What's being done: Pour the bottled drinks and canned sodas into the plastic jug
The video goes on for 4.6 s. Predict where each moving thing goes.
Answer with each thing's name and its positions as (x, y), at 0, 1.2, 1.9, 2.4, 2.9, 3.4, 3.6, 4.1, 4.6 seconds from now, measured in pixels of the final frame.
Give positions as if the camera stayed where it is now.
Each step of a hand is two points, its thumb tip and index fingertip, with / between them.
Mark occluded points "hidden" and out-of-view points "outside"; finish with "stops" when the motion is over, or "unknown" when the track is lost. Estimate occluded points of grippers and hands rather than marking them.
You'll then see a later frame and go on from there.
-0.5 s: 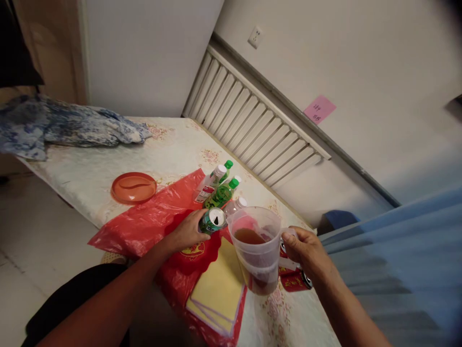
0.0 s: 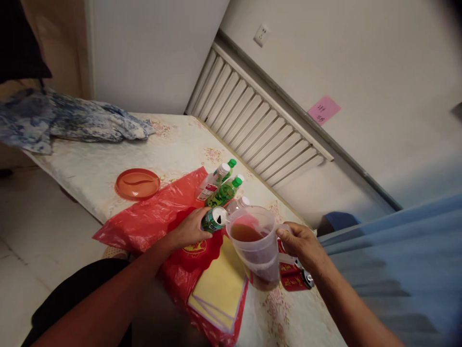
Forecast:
right hand: (277, 228)/(285, 243) (267, 226)/(277, 238) (265, 226)/(275, 238) stops

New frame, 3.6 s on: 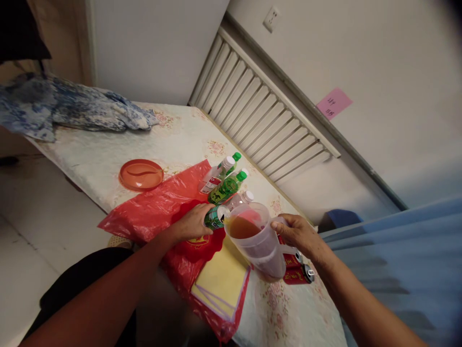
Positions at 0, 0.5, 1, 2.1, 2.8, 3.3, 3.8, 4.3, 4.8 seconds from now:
green soda can: (216, 218) (216, 218) (215, 218) (216, 217) (211, 209) (193, 191) (186, 188) (182, 193) (177, 222)
clear plastic jug: (256, 241) (257, 241) (256, 242) (254, 244) (252, 230) (230, 216) (219, 212) (220, 215) (223, 216)
left hand: (209, 230)/(219, 210) (209, 230)/(218, 211) (209, 230)/(218, 211) (209, 230)/(218, 211) (207, 222)/(213, 200) (196, 204)/(190, 183) (191, 200)/(183, 179) (189, 206)/(178, 185) (185, 237)/(172, 211)
right hand: (270, 222)/(278, 233) (269, 222)/(278, 234) (268, 222)/(278, 234) (270, 225)/(279, 238) (297, 226)/(294, 247) (270, 221)/(268, 238) (252, 221)/(249, 237) (253, 223)/(246, 240) (260, 232)/(250, 229)

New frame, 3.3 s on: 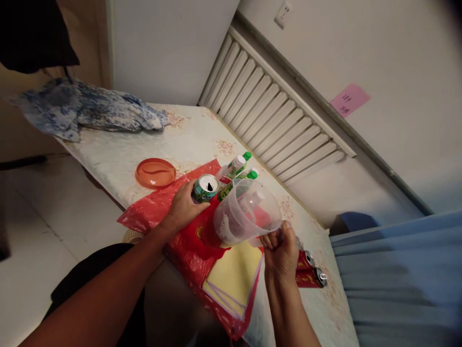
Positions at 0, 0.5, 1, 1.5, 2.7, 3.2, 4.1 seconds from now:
green soda can: (204, 189) (198, 186) (194, 191) (191, 219) (292, 311) (300, 320) (314, 317)
clear plastic jug: (243, 214) (231, 211) (232, 213) (235, 214) (241, 212) stops
left hand: (208, 202)/(202, 181) (203, 198)/(195, 177) (201, 204)/(190, 183) (198, 234)/(185, 208) (289, 339)/(285, 290) (287, 337)/(289, 299) (257, 267)/(257, 260)
right hand: (284, 220)/(281, 238) (264, 220)/(260, 237) (265, 223)/(257, 239) (273, 232)/(261, 228) (293, 336)/(297, 293) outside/(305, 301) (311, 321)/(316, 304)

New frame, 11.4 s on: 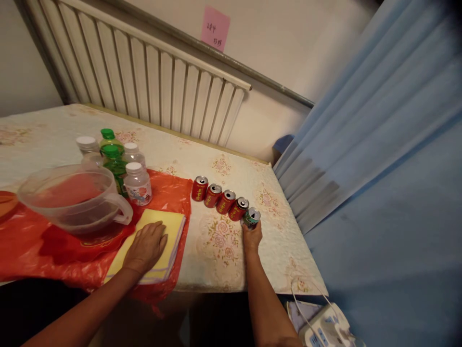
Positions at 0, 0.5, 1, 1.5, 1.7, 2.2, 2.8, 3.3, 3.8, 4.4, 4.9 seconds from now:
white-capped bottle with peach label: (138, 184) (138, 184) (138, 184) (138, 184) (138, 184) (138, 184) (138, 184) (140, 183) (143, 182) (170, 202) (176, 236)
left hand: (166, 235)/(166, 227) (166, 234)/(166, 227) (165, 235)/(166, 228) (166, 235)/(166, 228) (165, 235)/(166, 229) (161, 237)/(164, 231) (159, 239)/(164, 232) (158, 240)/(164, 233) (159, 240)/(165, 232) (157, 238)/(163, 232) (147, 233)/(156, 223)
right hand: (245, 223)/(253, 217) (245, 223)/(253, 217) (245, 223)/(253, 217) (245, 224)/(254, 216) (244, 224)/(253, 217) (244, 236)/(253, 232) (162, 205)/(169, 196) unknown

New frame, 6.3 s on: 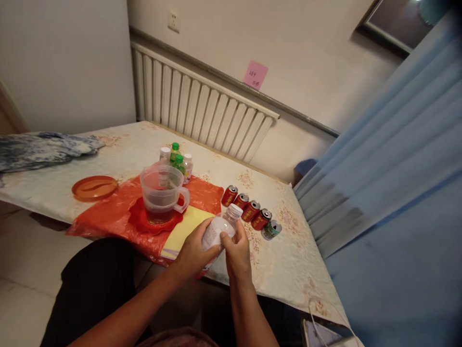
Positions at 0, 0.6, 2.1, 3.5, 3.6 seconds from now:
white-capped bottle with peach label: (219, 232) (220, 233) (220, 238) (218, 243) (217, 243)

